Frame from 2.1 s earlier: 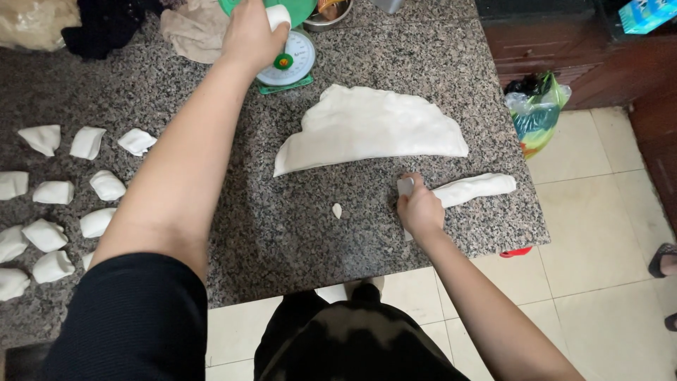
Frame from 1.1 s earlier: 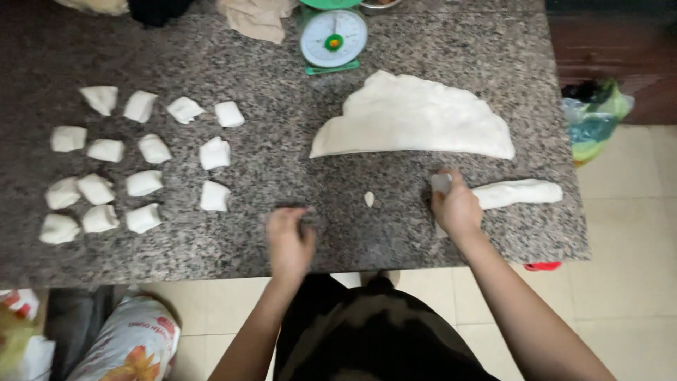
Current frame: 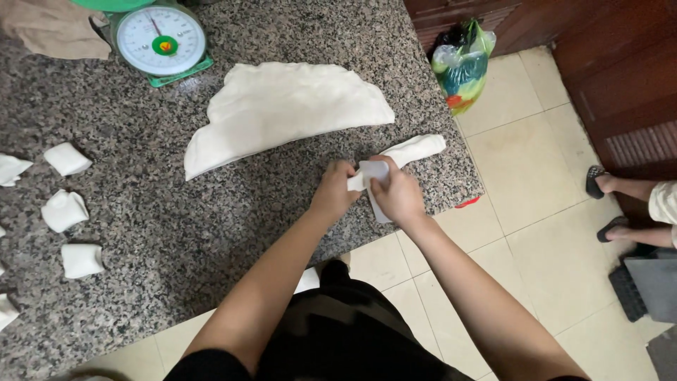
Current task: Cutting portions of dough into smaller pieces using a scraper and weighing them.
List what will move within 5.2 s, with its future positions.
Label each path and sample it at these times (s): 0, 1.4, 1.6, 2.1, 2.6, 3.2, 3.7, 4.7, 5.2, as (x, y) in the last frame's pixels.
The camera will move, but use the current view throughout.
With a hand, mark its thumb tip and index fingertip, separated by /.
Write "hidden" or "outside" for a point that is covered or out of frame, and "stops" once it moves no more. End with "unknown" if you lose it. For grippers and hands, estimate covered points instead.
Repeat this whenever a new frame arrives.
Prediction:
white plastic dough scraper: (377, 188) (358, 167) (356, 168) (356, 169) (372, 183) (365, 186) (367, 205) (360, 202) (464, 205)
small dough piece: (355, 182) (129, 6) (128, 9) outside (335, 210) (352, 198) (351, 209) (86, 300) (100, 293)
left hand: (358, 195)/(352, 177) (134, 22)/outside (136, 21)/outside (165, 19)/outside (332, 219)/(339, 198) (349, 206)/(353, 175) (345, 224)/(353, 198) (155, 293)/(108, 299) (145, 263)/(79, 268)
right hand: (374, 180)/(375, 158) (360, 177)/(359, 154) (359, 177)/(359, 154) (359, 177)/(361, 153) (371, 183)/(369, 162) (359, 178)/(358, 160) (364, 194)/(369, 175) (352, 194)/(359, 178) (463, 193)/(476, 177)

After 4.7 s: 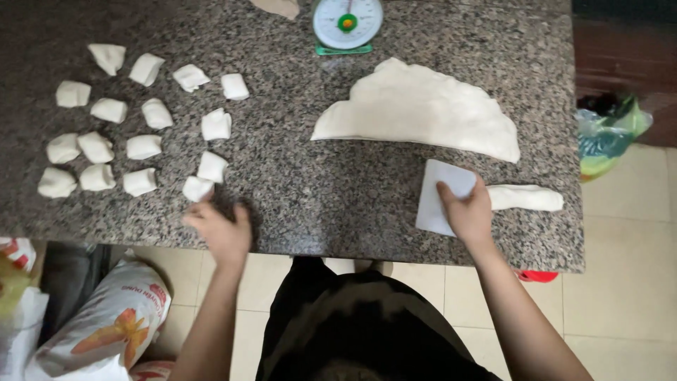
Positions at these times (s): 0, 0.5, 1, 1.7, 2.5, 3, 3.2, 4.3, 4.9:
white plastic dough scraper: (443, 197) (551, 242) (509, 209) (521, 192) (488, 173) (485, 179) (487, 187) (470, 191) (445, 168)
short dough strip: (521, 197) (521, 197) (521, 197) (558, 176) (550, 178) stops
small dough piece: (197, 188) (205, 188) (212, 188) (234, 196) stops
small dough piece: hidden hidden hidden hidden (409, 5) outside outside (426, 179) (432, 188)
left hand: (242, 206)/(210, 195) (241, 181)/(200, 162) (223, 197)/(199, 181) (484, 205)/(486, 167) (408, 38)/outside outside outside (420, 194)/(400, 182) (433, 198)/(432, 172)
right hand: (439, 186)/(451, 174) (555, 229)/(575, 218) (509, 195)/(523, 181) (521, 182)/(532, 161) (486, 186)/(488, 163) (483, 183)/(490, 161) (484, 182)/(493, 162) (469, 181)/(479, 162) (449, 167)/(445, 152)

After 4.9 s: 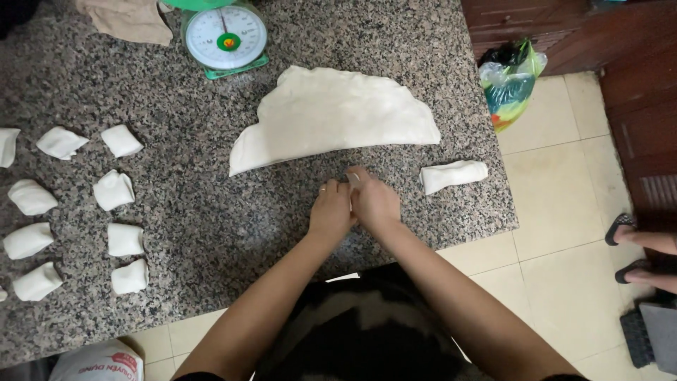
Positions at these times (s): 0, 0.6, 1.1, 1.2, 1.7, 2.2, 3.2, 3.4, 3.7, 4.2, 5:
white plastic dough scraper: (354, 186) (349, 177) (348, 176) (348, 176) (350, 177) (347, 181) (452, 180) (444, 175) (433, 154) (421, 198) (408, 197)
short dough strip: (454, 176) (454, 176) (454, 176) (454, 176) (454, 176) (454, 176) (457, 163) (460, 162) (464, 166) stops
small dough piece: (350, 204) outside (206, 3) (206, 3) outside (182, 131) stops
small dough piece: hidden hidden hidden hidden hidden hidden hidden hidden (440, 177) outside outside
left hand: (353, 215)/(346, 189) (205, 6)/outside (210, 18)/outside (210, 17)/outside (207, 17)/outside (192, 163)/(170, 142) (430, 193)/(425, 158) (430, 189)/(424, 158) (422, 193)/(414, 166) (207, 8)/outside (222, 3)/outside
right hand: (358, 185)/(351, 169) (352, 186)/(349, 161) (352, 187)/(349, 163) (352, 187)/(349, 163) (352, 186)/(350, 162) (350, 191)/(349, 167) (450, 172)/(452, 152) (442, 169)/(441, 150) (433, 160)/(431, 140) (418, 191)/(419, 168) (404, 187)/(408, 164)

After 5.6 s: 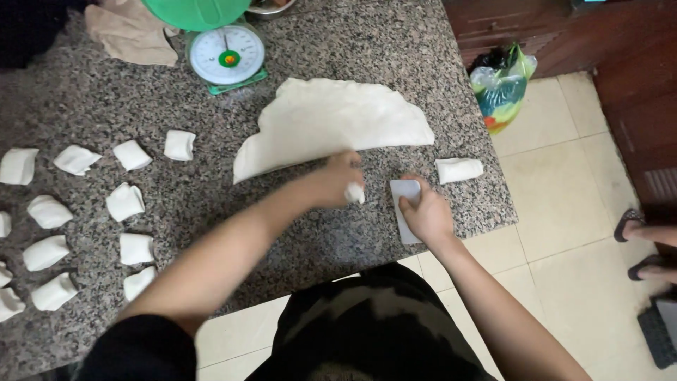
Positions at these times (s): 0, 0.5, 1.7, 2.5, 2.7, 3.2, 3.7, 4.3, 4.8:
white plastic dough scraper: (406, 210) (374, 210) (374, 206) (485, 171) (475, 166) (456, 162) (426, 174) (418, 177) (412, 180)
short dough strip: (459, 169) (459, 169) (459, 169) (467, 158) (468, 155) (473, 154) (480, 152) stops
small dough piece: (355, 193) (355, 202) (177, 184) (200, 169) stops
small dough piece: hidden hidden hidden hidden hidden (399, 152) outside (230, 3) outside
left hand: (344, 198)/(358, 188) (347, 212)/(360, 208) (195, 193)/(165, 196) (452, 180)/(452, 146) (453, 179)/(453, 148) (413, 159)/(399, 127) (225, 8)/outside outside (247, 14)/outside
right hand: (401, 200)/(406, 177) (374, 197)/(383, 179) (374, 193)/(385, 173) (483, 162)/(489, 144) (475, 159)/(477, 141) (457, 157)/(458, 136) (422, 163)/(429, 142) (413, 166)/(420, 144) (407, 169)/(415, 149)

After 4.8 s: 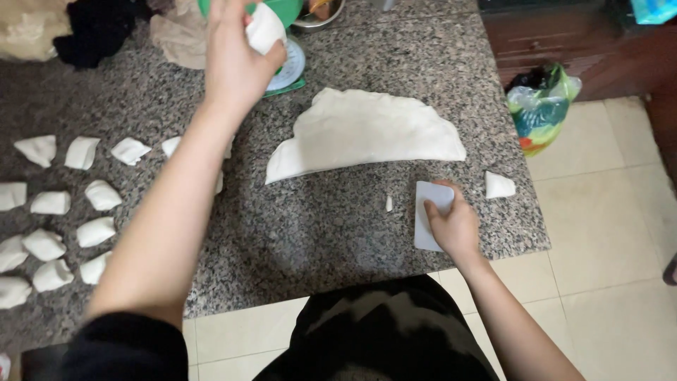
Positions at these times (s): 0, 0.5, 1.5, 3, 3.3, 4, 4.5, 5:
white plastic dough scraper: (432, 215) (429, 222) outside (577, 218) (519, 206) (431, 247) (414, 262) (407, 259)
short dough strip: (499, 185) (499, 185) hidden (514, 248) (400, 240) (243, 87) (254, 85) (253, 84)
small dough piece: (264, 29) (210, 269) stops
left hand: (273, 50)/outside (246, 254)/(209, 241) outside (497, 254)/(490, 234) (403, 238)/(382, 228) (257, 95)/(227, 66) (263, 81)/(241, 54) (268, 89)/(247, 64)
right hand: (427, 203)/(437, 183) (422, 211)/(430, 188) outside (579, 204)/(590, 185) (516, 194)/(521, 173) (427, 233)/(433, 210) (408, 249)/(421, 229) (401, 248)/(415, 226)

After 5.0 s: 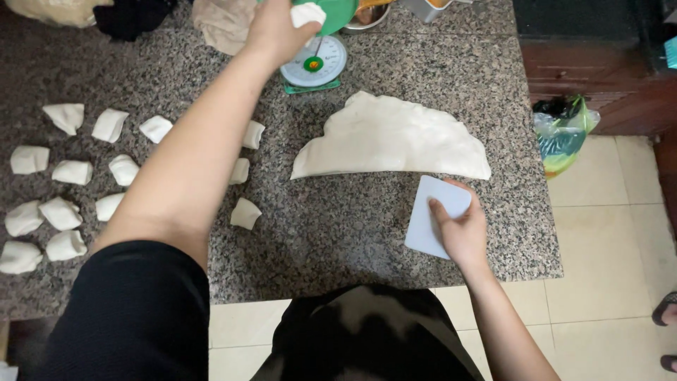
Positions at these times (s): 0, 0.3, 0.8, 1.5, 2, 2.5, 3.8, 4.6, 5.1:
white plastic dough scraper: (436, 216) (429, 217) (401, 214) (370, 153) (318, 154) (316, 163) (367, 145) (381, 163) (418, 130)
short dough strip: (308, 16) (325, 149) (262, 256) (250, 253) stops
long dough strip: hidden hidden hidden hidden hidden hidden (377, 163) (378, 166) (393, 153)
left hand: (318, 28)/outside (331, 165)/(329, 129) (261, 265)/(253, 240) (328, 174)/(292, 165) (338, 166)/(297, 162) (338, 169)/(306, 165) (383, 184)/(374, 153) (388, 207)/(380, 172) (425, 169)/(424, 139)
right hand: (432, 204)/(447, 184) (425, 202)/(439, 184) (393, 203)/(404, 181) (368, 163)/(363, 145) (324, 153)/(310, 145) (321, 163)/(303, 159) (375, 148)/(360, 143) (394, 163)/(369, 156) (428, 133)/(415, 127)

